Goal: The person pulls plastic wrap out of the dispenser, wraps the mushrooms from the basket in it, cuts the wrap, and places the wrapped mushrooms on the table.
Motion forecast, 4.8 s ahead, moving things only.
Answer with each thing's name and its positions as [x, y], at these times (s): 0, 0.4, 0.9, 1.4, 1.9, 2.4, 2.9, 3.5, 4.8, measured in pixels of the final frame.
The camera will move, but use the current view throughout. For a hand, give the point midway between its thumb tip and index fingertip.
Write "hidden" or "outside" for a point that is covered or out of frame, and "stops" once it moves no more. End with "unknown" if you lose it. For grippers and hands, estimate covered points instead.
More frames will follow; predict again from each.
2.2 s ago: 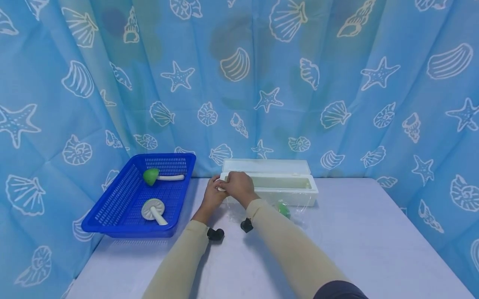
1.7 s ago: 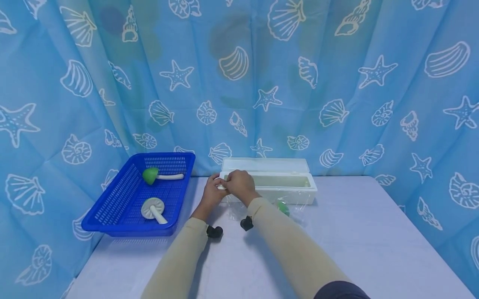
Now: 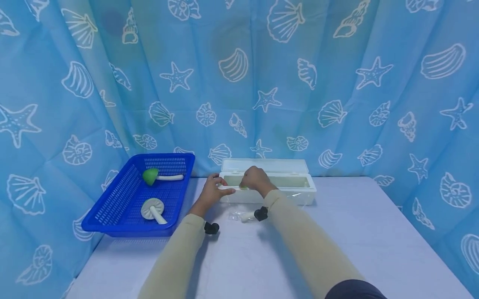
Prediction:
green-capped toy mushroom: [249, 216] [249, 216] [249, 216] [249, 216] [249, 216] [249, 216] [249, 216] [249, 216] [283, 232]
clear plastic wrap sheet: [242, 213] [242, 213] [242, 213] [242, 213] [242, 213] [284, 221] [288, 223] [282, 235] [278, 234]
green slide cutter: [244, 188] [260, 188] [280, 187] [310, 187] hidden hidden hidden [310, 187] [310, 187]
left hand: [234, 188] [234, 187] [235, 187] [234, 187] [235, 186] [236, 189] [236, 189] [235, 187] [246, 199]
right hand: [247, 185] [260, 185] [280, 184] [309, 184] [307, 187] [303, 191] [299, 187] [282, 203] [274, 200]

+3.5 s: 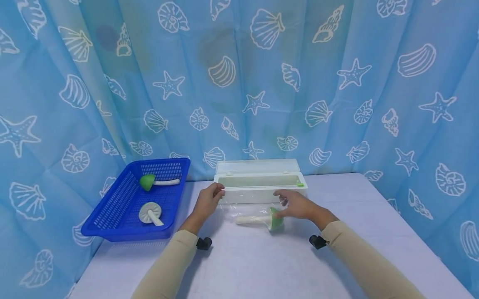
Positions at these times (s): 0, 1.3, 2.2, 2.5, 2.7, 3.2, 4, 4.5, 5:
green-capped toy mushroom: [263, 219] [257, 211] [259, 211] [257, 209] [258, 209] [261, 206] [265, 208] [268, 207] [269, 206]
clear plastic wrap sheet: [252, 212] [249, 211] [262, 205] [262, 209] [265, 210] [267, 211] [267, 212] [271, 209] [276, 211]
left hand: [229, 188] [239, 198] [260, 218] [250, 207] [250, 210] [252, 206] [257, 207] [261, 206] [264, 211]
right hand: [275, 201] [267, 198] [262, 197] [263, 197] [265, 196] [278, 182] [269, 190] [271, 191] [273, 189]

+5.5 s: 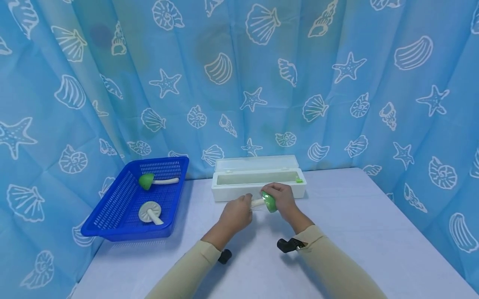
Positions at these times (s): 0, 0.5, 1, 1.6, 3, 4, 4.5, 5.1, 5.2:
green-capped toy mushroom: [263, 202] [261, 201] [263, 208] [262, 206] [260, 195] [276, 197] [315, 193] [355, 190] [356, 191]
clear plastic wrap sheet: [262, 203] [260, 202] [261, 208] [262, 207] [261, 195] [276, 197] [315, 193] [355, 190] [356, 191]
left hand: [253, 202] [258, 207] [259, 210] [254, 215] [258, 212] [255, 211] [228, 192] [219, 182] [220, 181]
right hand: [266, 187] [266, 182] [266, 190] [265, 190] [272, 197] [281, 199] [320, 194] [358, 195] [360, 195]

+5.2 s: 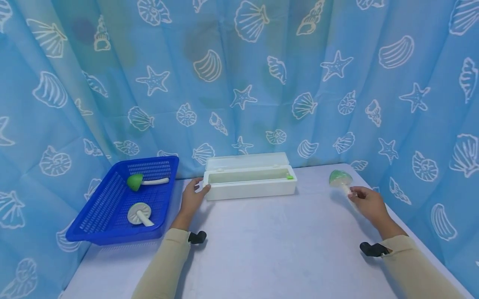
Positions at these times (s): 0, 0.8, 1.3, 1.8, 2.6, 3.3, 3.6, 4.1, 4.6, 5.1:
green-capped toy mushroom: [344, 186] [352, 191] [362, 192] [366, 194] stops
clear plastic wrap sheet: [344, 186] [352, 191] [362, 192] [367, 195] stops
green slide cutter: [290, 177] [290, 177] [290, 177] [290, 177] [291, 176] [256, 181] [232, 183] [207, 186] [206, 185] hidden
right hand: [348, 190] [359, 194] [370, 197] unknown

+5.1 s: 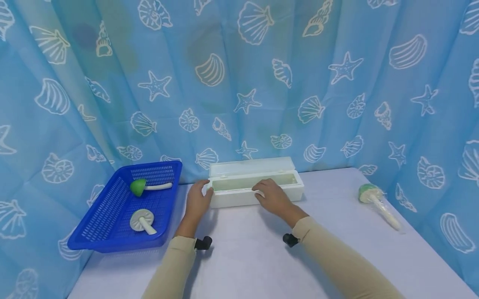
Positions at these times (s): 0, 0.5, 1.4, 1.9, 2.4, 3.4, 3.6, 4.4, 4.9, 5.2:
left hand: [216, 183] [227, 186] [225, 181] [225, 181] [226, 179] [226, 176] stops
right hand: [257, 191] [292, 180] [286, 177] [286, 176] [268, 180] [274, 180] [279, 182] [282, 181] [277, 182] [279, 179]

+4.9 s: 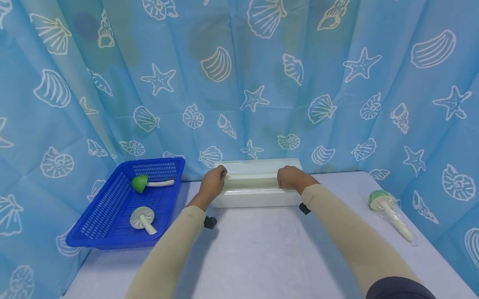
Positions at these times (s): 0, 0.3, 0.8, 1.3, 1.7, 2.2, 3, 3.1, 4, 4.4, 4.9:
clear plastic wrap sheet: [253, 187] [254, 187] [252, 187] [252, 187] [251, 186] [252, 182] [252, 180] stops
left hand: [231, 172] [231, 172] [231, 172] [231, 173] [230, 172] [228, 170] [227, 167] [228, 166] [224, 159] stops
right hand: [283, 184] [285, 181] [282, 182] [280, 185] [280, 182] [280, 178] [282, 172] [283, 169] [288, 175] [291, 172] [291, 169]

